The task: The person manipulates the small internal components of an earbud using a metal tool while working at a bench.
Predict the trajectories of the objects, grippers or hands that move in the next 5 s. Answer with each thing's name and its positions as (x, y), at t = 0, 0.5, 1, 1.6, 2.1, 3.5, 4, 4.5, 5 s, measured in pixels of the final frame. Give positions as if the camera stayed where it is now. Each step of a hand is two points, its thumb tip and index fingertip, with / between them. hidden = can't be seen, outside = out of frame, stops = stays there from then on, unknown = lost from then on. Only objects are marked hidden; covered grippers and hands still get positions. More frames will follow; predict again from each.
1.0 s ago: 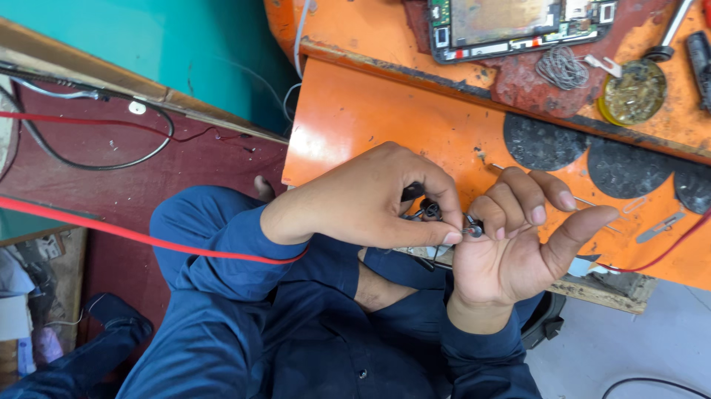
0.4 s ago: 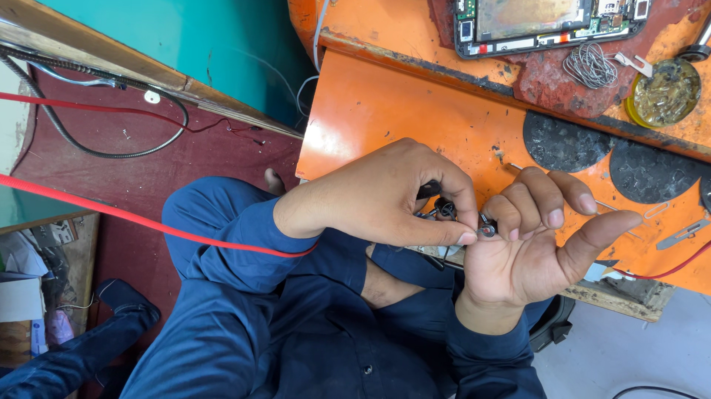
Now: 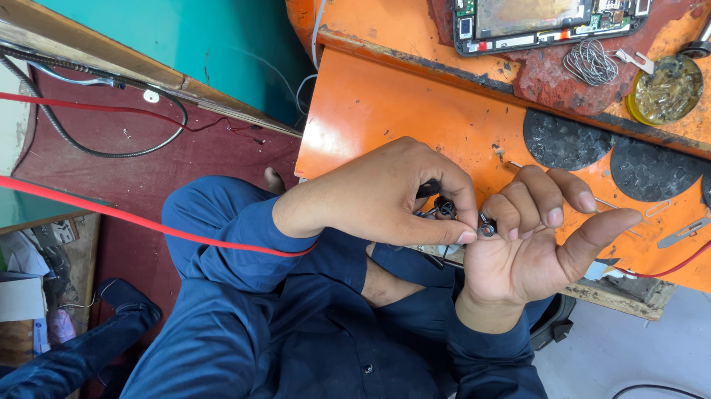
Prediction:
black wired earbuds: (446, 211) (446, 210) (444, 210) (440, 213) (439, 214) (467, 209) (466, 210) (467, 214) (461, 221)
left hand: (465, 243)/(457, 232) (467, 245)/(459, 231) (464, 243)/(458, 232) (462, 245)/(449, 233) (461, 246)/(448, 234) (461, 244)/(489, 207) (461, 241)/(483, 209) (460, 245)/(479, 215) (458, 255)/(471, 221)
right hand: (632, 225)/(576, 226) (633, 224)/(577, 222) (631, 222)/(576, 219) (637, 230)/(577, 225) (636, 231)/(581, 221) (513, 257)/(519, 234) (507, 258)/(516, 239) (498, 268)/(541, 214) (477, 243)/(488, 234)

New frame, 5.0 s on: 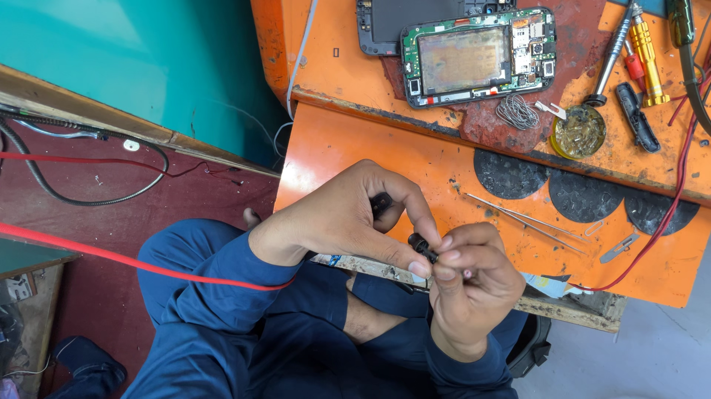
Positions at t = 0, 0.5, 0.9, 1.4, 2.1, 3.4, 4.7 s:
black wired earbuds: (420, 245) (424, 245) (426, 249) (431, 244) (443, 228) (435, 215) (445, 213)
long metal tweezers: (527, 219) (527, 219) (527, 219) (527, 219) (527, 219) (527, 219) (511, 312)
left hand: (418, 274)/(427, 244) (420, 270)/(430, 241) (424, 275)/(430, 242) (426, 267)/(433, 235) (435, 239)/(439, 218) (431, 224)/(431, 211) (440, 226)/(442, 205)
right hand: (436, 264)/(446, 256) (437, 270)/(441, 262) (449, 272)/(446, 265) (453, 271)/(448, 263) (448, 246)/(463, 241) (472, 263)/(493, 245) (495, 276)/(530, 293)

